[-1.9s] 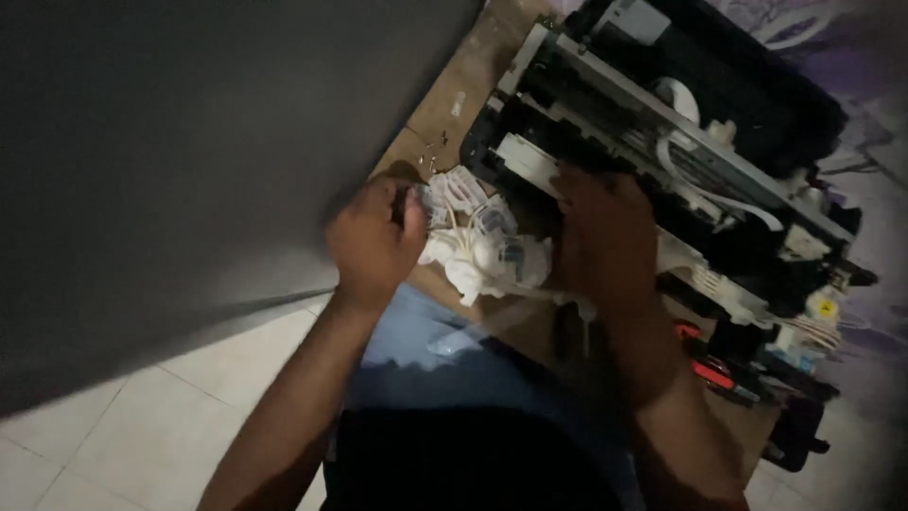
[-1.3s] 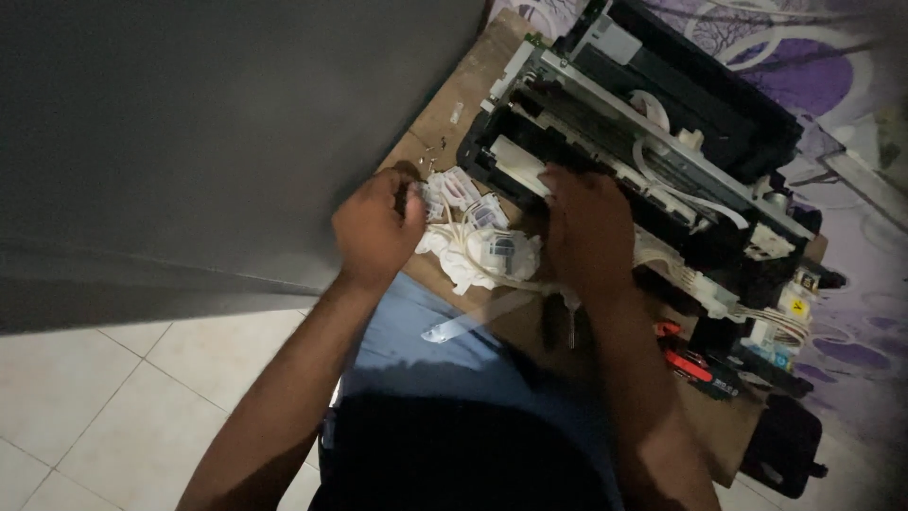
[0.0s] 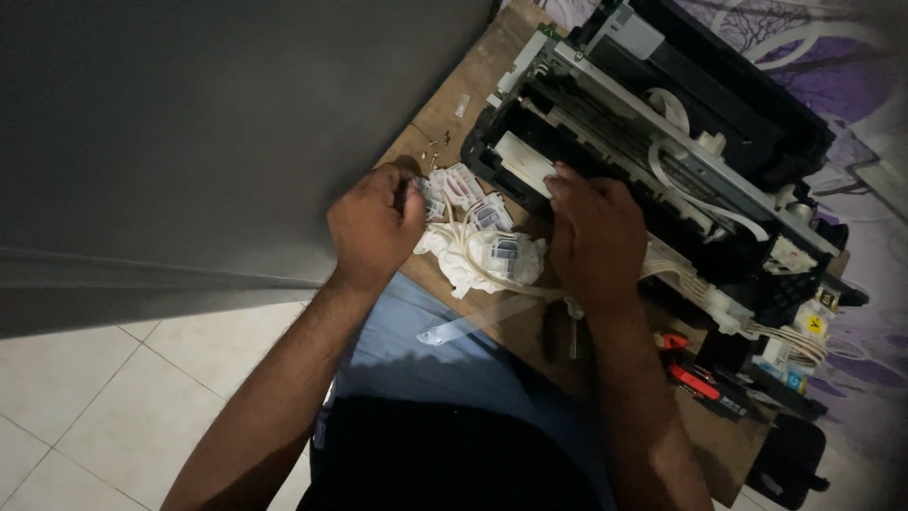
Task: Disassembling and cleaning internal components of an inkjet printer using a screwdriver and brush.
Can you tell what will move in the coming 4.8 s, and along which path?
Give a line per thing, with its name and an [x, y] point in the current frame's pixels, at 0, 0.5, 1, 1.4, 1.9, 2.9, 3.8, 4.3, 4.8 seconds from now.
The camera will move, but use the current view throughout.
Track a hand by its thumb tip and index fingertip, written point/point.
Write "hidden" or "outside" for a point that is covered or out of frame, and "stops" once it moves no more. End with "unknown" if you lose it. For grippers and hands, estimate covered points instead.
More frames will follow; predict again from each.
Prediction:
left hand: [415, 183]/[402, 181] [422, 184]/[406, 177] [499, 183]/[513, 140] [489, 171]/[509, 145] [500, 169]/[511, 127] [516, 189]/[506, 180] [509, 179]/[519, 188] [521, 144]/[527, 178] [518, 161]/[522, 176]
right hand: [554, 197]/[546, 181] [548, 199]/[539, 184] [545, 210]/[538, 177] [520, 242]/[537, 180] [548, 217]/[543, 182] [547, 247]/[539, 196] [557, 194]/[539, 174] [563, 229]/[538, 194] [557, 230]/[537, 193]

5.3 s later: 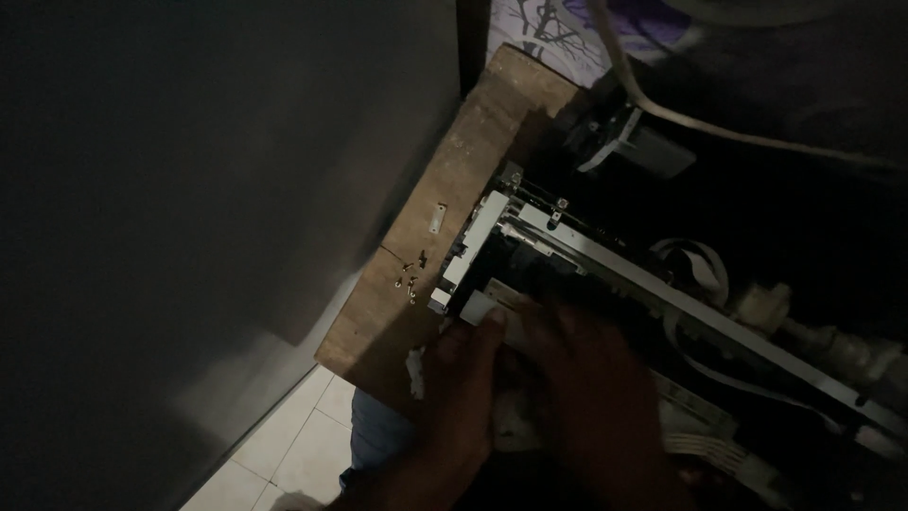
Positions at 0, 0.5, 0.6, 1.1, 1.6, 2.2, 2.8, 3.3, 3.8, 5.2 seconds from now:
long white metal printer plate: [511, 321] [484, 311] [484, 312] [591, 366] [620, 391] [645, 408] [647, 416] [656, 416] [620, 394] [582, 359]
black print head carriage: [855, 478] [855, 478] [855, 478] [855, 478] [855, 478] [855, 478] [795, 437] [812, 456] [732, 409] [507, 283]
left hand: [496, 316]/[509, 312] [501, 325]/[513, 335] [496, 328]/[508, 326] [491, 356]/[506, 348] [544, 396]/[529, 419] [619, 427]/[651, 394] [617, 455]/[692, 440] [633, 450]/[678, 413] [468, 382]/[484, 346] [695, 448]/[712, 423]
right hand: [526, 375]/[526, 305] [502, 367]/[495, 294] [507, 365]/[503, 288] [534, 447]/[560, 390] outside outside outside/[850, 507] outside [756, 475]/[804, 435] [722, 484]/[736, 460]

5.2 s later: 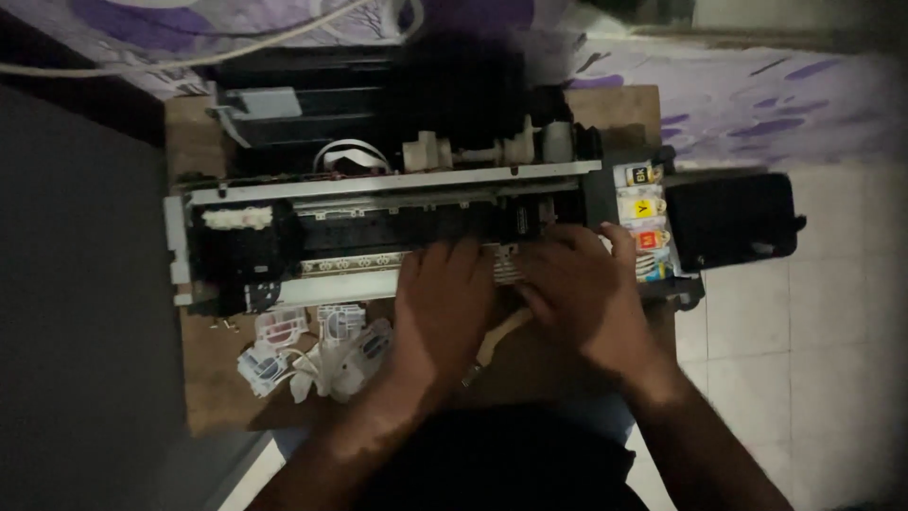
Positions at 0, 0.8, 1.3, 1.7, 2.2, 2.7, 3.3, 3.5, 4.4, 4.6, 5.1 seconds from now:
long white metal printer plate: [386, 278] [377, 279] [376, 281] [414, 275] stops
left hand: [491, 281]/[484, 255] [505, 288]/[487, 254] [491, 309]/[501, 254] [410, 382]/[416, 360] [276, 467]/[270, 440] [195, 384]/[165, 348] [206, 355]/[177, 325] [212, 350]/[180, 324] [208, 359]/[181, 322] [203, 354]/[188, 327] [235, 309]/[213, 342]
right hand: [520, 291]/[515, 268] [565, 292]/[574, 251] [676, 328]/[704, 302] [621, 366]/[642, 345] [574, 362]/[587, 335] [579, 346]/[600, 322] [585, 337]/[609, 306] [587, 338]/[611, 304] [585, 338]/[610, 304] [584, 339]/[608, 308] [596, 341]/[610, 292]

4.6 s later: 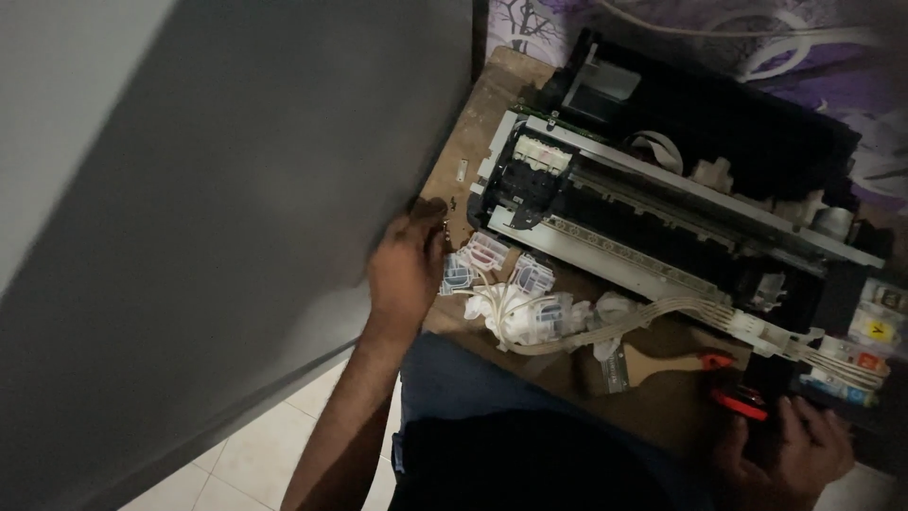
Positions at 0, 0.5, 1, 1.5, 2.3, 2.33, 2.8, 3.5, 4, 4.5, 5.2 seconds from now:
red and black multi-bit screwdriver: [743, 402] [743, 402] [743, 402] [753, 401] outside outside [898, 500] outside outside outside outside
left hand: [436, 238]/[441, 211] [466, 219]/[429, 235] [449, 225]/[445, 232] [467, 275]/[459, 267] [712, 484]/[747, 439] [715, 483]/[747, 439] [775, 490]/[791, 475] [702, 456]/[724, 441] [714, 452]/[721, 446] [768, 473]/[772, 447] [783, 478]/[784, 460]
right hand: [741, 417]/[785, 402] [735, 430]/[776, 393] [737, 420]/[778, 400] [745, 426]/[765, 387] outside outside outside outside outside outside outside

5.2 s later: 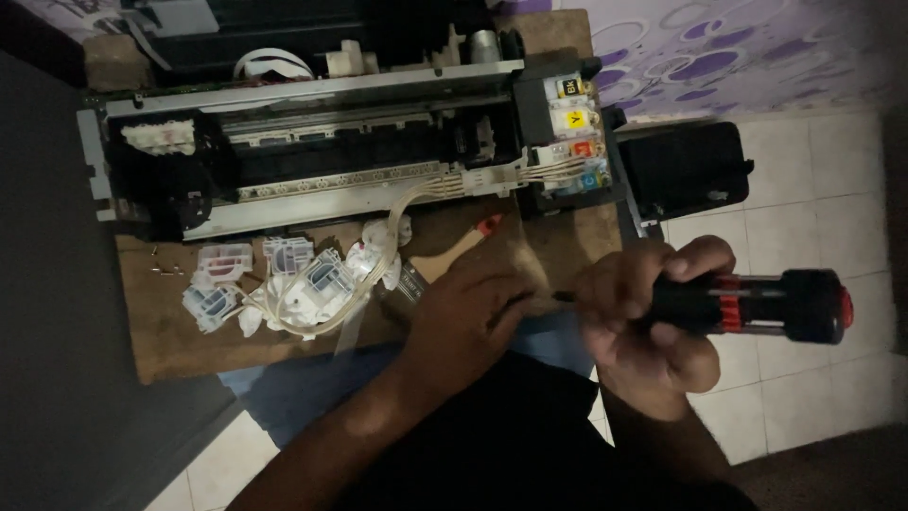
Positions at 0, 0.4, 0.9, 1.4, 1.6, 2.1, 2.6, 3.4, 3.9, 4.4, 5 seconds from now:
red and black multi-bit screwdriver: [715, 305] [692, 234] [625, 222] [570, 246] [556, 262] [581, 279] [602, 292] [580, 274] [548, 290] [539, 279] [542, 277]
left hand: [535, 303]/[532, 286] [508, 289]/[512, 279] [528, 324]/[532, 314] [511, 259]/[507, 243] [538, 246]/[546, 235] [481, 275]/[481, 269] [466, 294]/[484, 297] [566, 295]/[563, 269] [530, 307]/[526, 289] [542, 309]/[535, 289] [544, 290]/[524, 277]
right hand: [661, 329]/[676, 282] [709, 253]/[664, 201] [644, 222]/[606, 202] [582, 247]/[548, 216] [537, 278]/[521, 227] [592, 300]/[561, 286] [648, 282]/[569, 256] [633, 255]/[515, 227] [587, 278]/[501, 246] [589, 276]/[495, 246] [561, 260]/[516, 242]

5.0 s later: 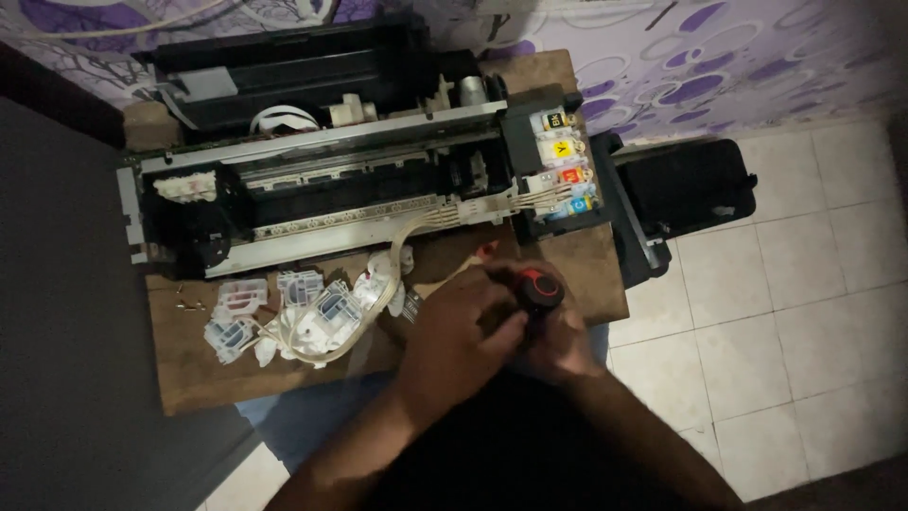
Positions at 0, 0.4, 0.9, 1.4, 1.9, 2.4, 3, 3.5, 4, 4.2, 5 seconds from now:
red and black multi-bit screwdriver: [535, 298] [590, 276] [614, 264] [646, 263] [692, 244] [712, 258] [729, 284] [732, 281] [701, 279] [714, 253] [648, 182]
small metal screw: hidden hidden hidden hidden hidden [524, 294] [518, 290] [526, 291] [525, 279] [532, 269] hidden
left hand: [536, 310]/[517, 298] [482, 299]/[481, 299] [514, 322]/[504, 309] [529, 323]/[529, 312] [537, 319]/[550, 275] [513, 286]/[519, 268] [523, 295]/[523, 245] [534, 299]/[519, 233] [541, 280]/[535, 248] [545, 269]/[540, 238] [490, 233]/[486, 197]
right hand: [552, 281]/[510, 266] [651, 261]/[611, 227] [675, 251]/[626, 215] [711, 247]/[666, 210] [681, 264]/[656, 239] [699, 289]/[674, 241] [688, 319]/[660, 272] [688, 316]/[661, 269] [650, 311]/[640, 255] [667, 285]/[658, 236] [604, 205]/[601, 162]

